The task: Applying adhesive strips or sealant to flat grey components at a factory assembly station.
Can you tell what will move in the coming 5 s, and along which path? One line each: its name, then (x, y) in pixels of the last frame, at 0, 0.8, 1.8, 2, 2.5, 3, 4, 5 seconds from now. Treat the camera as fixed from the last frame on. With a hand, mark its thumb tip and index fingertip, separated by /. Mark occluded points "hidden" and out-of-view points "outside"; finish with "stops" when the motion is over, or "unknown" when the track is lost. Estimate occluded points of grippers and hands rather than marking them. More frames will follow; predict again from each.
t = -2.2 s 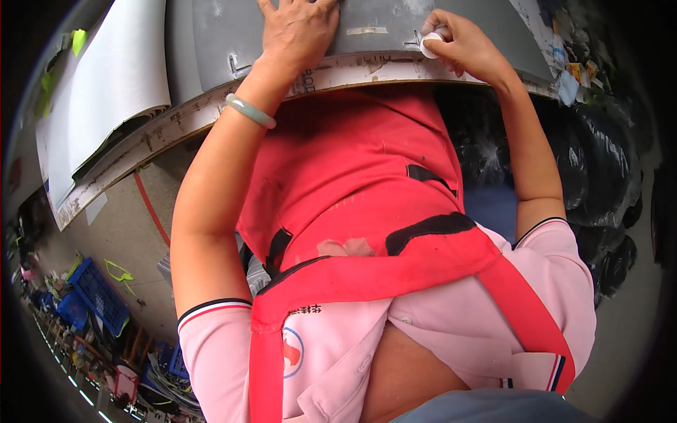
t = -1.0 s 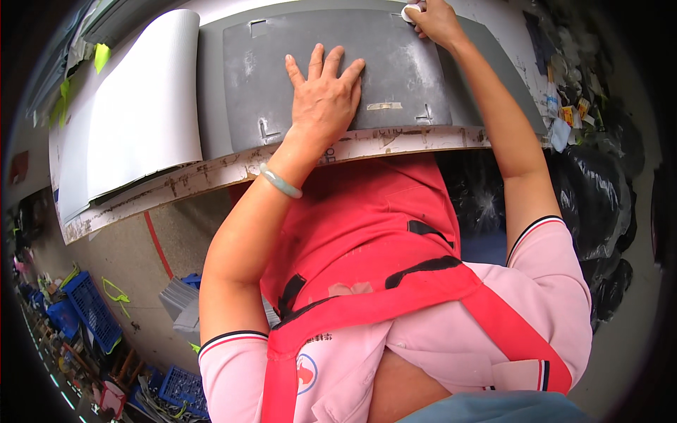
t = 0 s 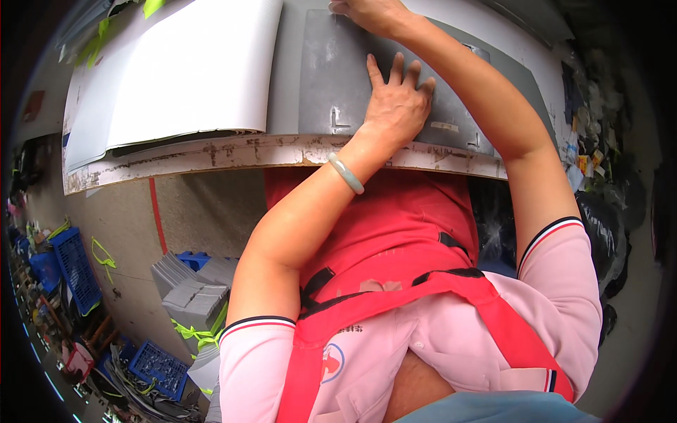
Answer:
grey slotted template: (400, 80) (400, 80) (400, 80) (400, 80) (400, 80) (415, 68) (403, 79) (450, 69)
round white chalk: (336, 7) (346, 45) (341, 108) (344, 92) (497, 68) hidden hidden (530, 91)
long grey sheet with white backing: (286, 69) (286, 69) (286, 69) (286, 69) (286, 69) (286, 69) (286, 69) (317, 118)
left hand: (425, 96)/(427, 79) (424, 93)/(427, 75) (428, 97)/(431, 75) (418, 87)/(420, 65) (418, 88)/(418, 75) (412, 151)/(426, 137) (376, 127)/(381, 114) (498, 124)/(506, 120)
right hand: (330, 7)/(333, 6) (343, 33)/(347, 36) (350, 108)/(352, 93) (349, 94)/(348, 81) (497, 65)/(495, 65) (493, 57)/(482, 49) (485, 58)/(471, 49) (544, 94)/(525, 69)

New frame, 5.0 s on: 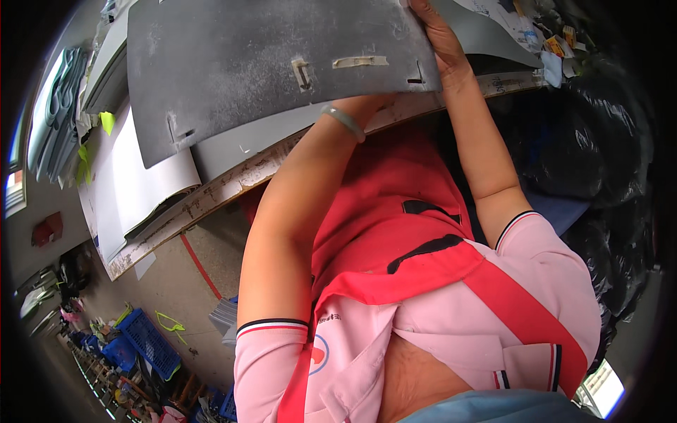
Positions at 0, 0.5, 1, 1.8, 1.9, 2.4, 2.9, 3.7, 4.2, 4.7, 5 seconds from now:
grey slotted template: (280, 53) (335, 30) (341, 43) (290, 91) (291, 92) (305, 93) (304, 96) (296, 78) stops
round white chalk: (405, 3) (442, 22) (439, 18) hidden hidden hidden hidden (386, 24) (390, 50) (391, 85) (401, 76)
long grey sheet with white backing: (238, 148) outside (163, 138) (155, 155) stops
left hand: (409, 56)/(415, 47) (251, 3)/(254, 0) (115, 212)/(119, 211) (251, 143)/(244, 134) (254, 146)/(246, 136) (262, 148)/(259, 139) (261, 148)/(257, 141) (316, 114)/(308, 102) (323, 74)/(320, 68) (325, 72)/(322, 59) (326, 70)/(324, 58)
right hand: outside (443, 26)/(416, 23) (441, 23)/(420, 21) (365, 15)/(370, 19) (365, 17)/(372, 21) (376, 22)/(387, 27) (374, 25)/(386, 29) (383, 25)/(391, 26) (388, 51)/(385, 49) (390, 86)/(389, 78) (396, 75)/(397, 66)

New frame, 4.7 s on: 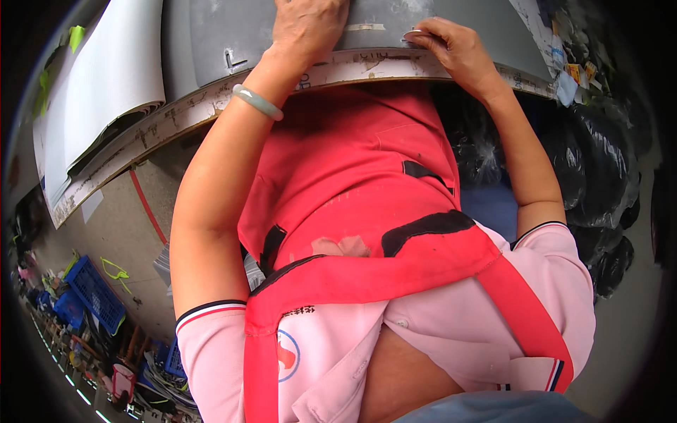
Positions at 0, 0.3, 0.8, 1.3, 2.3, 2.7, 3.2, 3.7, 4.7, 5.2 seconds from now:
round white chalk: (416, 37) (428, 32) outside outside outside outside outside (249, 44) outside outside
left hand: (347, 2)/outside outside (344, 7)/outside (341, 9)/outside (355, 9)/outside (354, 7)/outside (358, 6)/outside (360, 7)/outside outside outside
right hand: (416, 37)/(415, 29) (424, 29)/(426, 21) outside outside outside outside outside (239, 35)/(247, 33) outside outside

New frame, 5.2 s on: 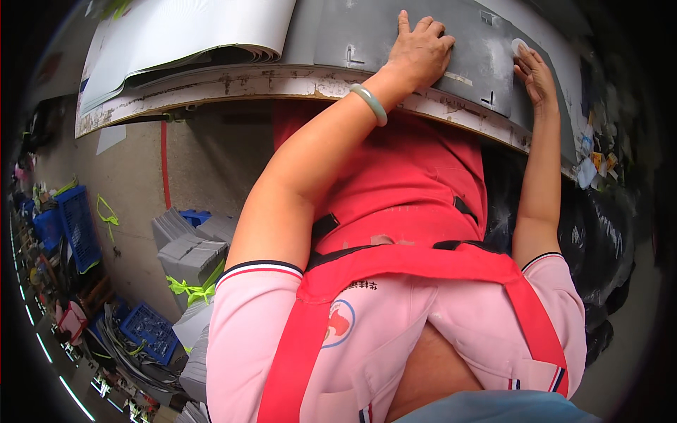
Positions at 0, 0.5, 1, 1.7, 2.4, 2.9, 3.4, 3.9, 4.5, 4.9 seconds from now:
grey slotted template: (419, 40) (418, 26) (428, 36) (452, 52) (460, 58) (466, 61) (463, 63) (417, 32) (438, 26) (452, 44)
round white chalk: (519, 48) hidden hidden hidden hidden hidden hidden hidden (554, 74) (541, 85)
long grey sheet with white backing: (303, 32) (303, 32) (303, 32) (303, 32) (303, 32) (303, 32) (303, 32) (303, 32) (573, 109) outside
left hand: (448, 50)/(449, 40) (413, 85)/(423, 69) (387, 71)/(392, 61) (380, 67)/(386, 64) (375, 67)/(382, 66) (390, 73)/(381, 67) (396, 75)/(391, 68) (406, 71)/(433, 66) (493, 77)/(502, 70) outside
right hand: (516, 45)/(513, 45) (503, 28)/(494, 20) (501, 30)/(491, 23) (497, 30)/(491, 25) (496, 31)/(490, 26) (496, 31)/(489, 26) (496, 30)/(488, 26) (499, 31)/(492, 24) (558, 79)/(545, 62) (543, 88)/(527, 73)

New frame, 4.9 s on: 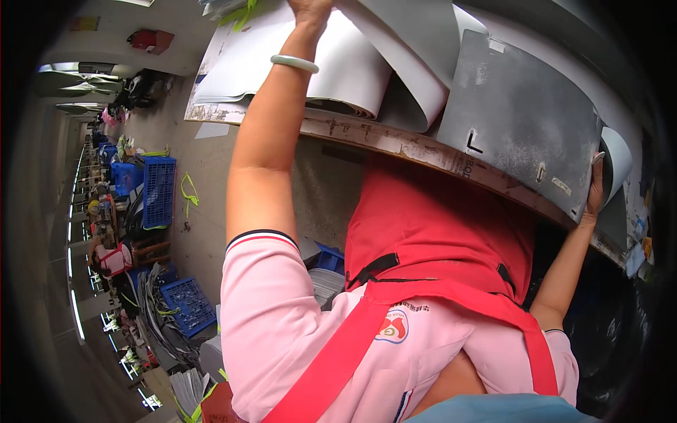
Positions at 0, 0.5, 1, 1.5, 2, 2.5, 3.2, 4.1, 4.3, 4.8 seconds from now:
grey slotted template: (520, 116) (520, 123) (506, 110) (489, 124) (485, 128) (491, 125) (489, 113) stops
round white chalk: (599, 158) (593, 143) (573, 110) hidden hidden hidden (563, 123) (549, 175) (553, 172) (562, 128)
long grey sheet with white backing: (407, 48) (323, 59) stops
left hand: outside (241, 87)/(236, 91) (393, 87)/(397, 77) (429, 138)/(428, 124) (427, 135)/(426, 128) (425, 135)/(424, 128) (502, 135)/(498, 134) (508, 132)/(515, 119) stops
right hand: (600, 161)/(588, 146) (592, 146)/(584, 136) (572, 112)/(569, 114) (563, 119)/(565, 126) (561, 121)/(562, 126) (559, 121)/(562, 129) (562, 123)/(563, 127) (548, 176)/(547, 169) (550, 169)/(551, 166) (561, 131)/(561, 128)

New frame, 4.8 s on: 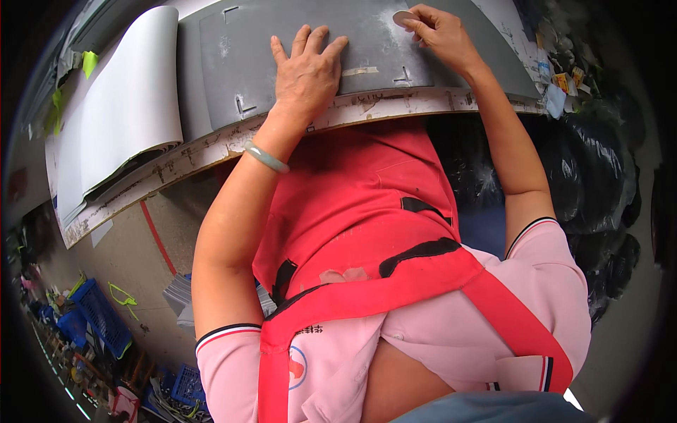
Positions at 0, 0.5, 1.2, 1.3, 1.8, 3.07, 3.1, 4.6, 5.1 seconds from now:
grey slotted template: (315, 51) (315, 51) (315, 51) (315, 51) (315, 51) (315, 51) (315, 51) (327, 48) (369, 20)
round white chalk: (405, 19) outside outside outside (237, 3) (257, 91) (259, 91) outside hidden
left hand: (334, 58)/(341, 38) (331, 66)/(339, 43) (336, 61)/(344, 41) (336, 62)/(344, 41) (348, 62)/(349, 41) (354, 60)/(351, 39) (356, 60)/(353, 37) (340, 54)/(342, 40) (322, 107)/(323, 85)
right hand: (405, 22)/(405, 19) outside outside outside (234, 5)/(238, 3) (245, 87)/(251, 83) (246, 88)/(252, 84) (419, 2)/(414, 2) outside

